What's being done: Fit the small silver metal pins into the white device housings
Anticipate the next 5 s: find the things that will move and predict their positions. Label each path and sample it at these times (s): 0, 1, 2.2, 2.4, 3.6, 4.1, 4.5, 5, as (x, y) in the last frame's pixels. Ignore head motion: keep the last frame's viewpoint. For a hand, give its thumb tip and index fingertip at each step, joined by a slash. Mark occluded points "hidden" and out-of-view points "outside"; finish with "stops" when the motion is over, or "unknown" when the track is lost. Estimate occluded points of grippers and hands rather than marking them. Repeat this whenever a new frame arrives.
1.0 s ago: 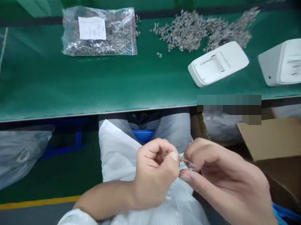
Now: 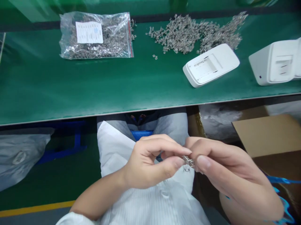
small bunch of silver metal pins: (188, 163) (183, 148) (184, 163) (182, 164) (187, 174) (187, 170) (186, 162) (185, 164)
left hand: (186, 162)/(196, 158) (174, 160)/(187, 155) (185, 161)/(178, 162) (184, 165)/(176, 164) (191, 175)/(181, 168) (188, 167)/(182, 168) (177, 161)/(185, 166) (182, 165)/(185, 168)
right hand: (197, 155)/(199, 175) (190, 141)/(201, 164) (191, 152)/(186, 165) (189, 156)/(185, 167) (191, 174)/(184, 171) (193, 172)/(195, 184) (196, 161)/(187, 164) (204, 177)/(184, 163)

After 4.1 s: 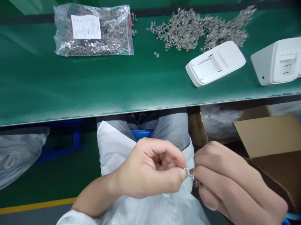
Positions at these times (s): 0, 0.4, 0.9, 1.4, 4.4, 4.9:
small bunch of silver metal pins: (192, 178) (191, 170) (190, 171) (191, 166) (201, 183) (205, 191)
left hand: (193, 175)/(187, 176) (182, 169)/(190, 175) (187, 172)/(191, 177) (192, 170)/(194, 168) (202, 187)/(207, 196) (211, 196)/(204, 201)
right hand: (199, 180)/(200, 192) (202, 168)/(192, 171) (211, 187)/(188, 171) (207, 169)/(192, 166) (211, 185)/(201, 182) (218, 191)/(204, 191)

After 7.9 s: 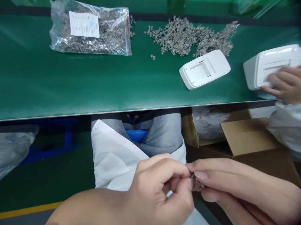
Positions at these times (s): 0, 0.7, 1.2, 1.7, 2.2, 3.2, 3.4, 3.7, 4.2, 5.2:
small bunch of silver metal pins: (197, 181) (200, 180) (196, 178) (190, 178) (193, 175) (184, 182) (181, 175) (174, 169) (170, 169) (169, 161)
left hand: (181, 178)/(190, 188) (183, 176)/(194, 186) (180, 175)/(192, 187) (178, 174)/(194, 188) (182, 175)/(194, 172) (179, 183)/(185, 186) (176, 177)/(183, 177) (161, 170)/(178, 179) (160, 167)/(166, 180) (165, 164)/(168, 165)

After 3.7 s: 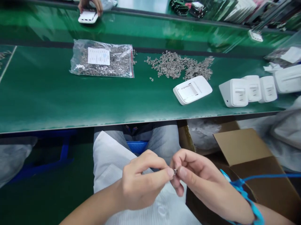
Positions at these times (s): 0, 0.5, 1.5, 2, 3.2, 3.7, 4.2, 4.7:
small bunch of silver metal pins: (175, 171) (172, 173) (171, 165) (172, 164) (171, 160) (173, 161) (174, 156) (172, 159)
left hand: (165, 173)/(178, 177) (164, 171)/(169, 181) (167, 169)/(170, 169) unknown
right hand: (178, 167)/(179, 174) (173, 170)/(175, 180) (183, 174)/(179, 175) (185, 162)/(174, 164) (180, 159)/(173, 162) (184, 162)/(176, 167) (182, 164)/(174, 164) (180, 170)/(177, 167)

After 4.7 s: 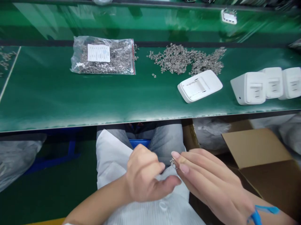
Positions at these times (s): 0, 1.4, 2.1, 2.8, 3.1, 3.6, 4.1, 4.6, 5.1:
small bunch of silver metal pins: (173, 162) (176, 160) (173, 159) (178, 156) (177, 161) (178, 162) hidden hidden hidden
white device housing: (200, 86) (200, 86) (200, 86) (200, 86) (200, 86) (200, 86) (200, 86) (199, 83) (178, 95)
left hand: (181, 175)/(172, 171) (175, 162)/(174, 167) (172, 146)/(172, 172) (169, 160)/(170, 157) (172, 153)/(176, 169) (163, 158)/(167, 160) (161, 86)/(165, 89) (189, 86)/(182, 82) (171, 89)/(170, 89)
right hand: (181, 175)/(177, 172) (187, 166)/(178, 164) (187, 175)/(175, 168) (188, 158)/(182, 163) (188, 178)/(174, 171) (186, 169)/(179, 173) (204, 95)/(199, 95) (208, 76)/(212, 79) (177, 85)/(174, 87)

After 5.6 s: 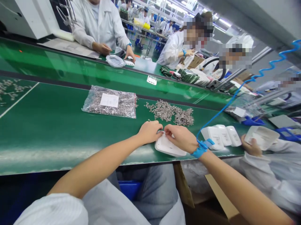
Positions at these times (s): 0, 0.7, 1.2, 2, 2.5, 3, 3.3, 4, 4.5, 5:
white device housing: (170, 144) (168, 144) (170, 143) (171, 143) (139, 151) (62, 122) (62, 122) (62, 122) (62, 122) hidden
white device housing: (212, 137) (212, 137) (212, 137) (212, 137) (212, 133) (170, 143) (156, 144) stops
left hand: (162, 132)/(161, 131) (164, 133)/(160, 133) (166, 135)/(161, 134) (165, 136)/(161, 134) (129, 141)/(124, 144) unknown
right hand: (169, 133)/(166, 133) (168, 136)/(168, 133) (172, 137)/(171, 139) (172, 139)/(169, 141) (204, 134)/(209, 133) (161, 135)/(163, 135) (161, 125)/(160, 122) (157, 128)/(154, 131) (158, 135)/(157, 137) (158, 135)/(158, 137)

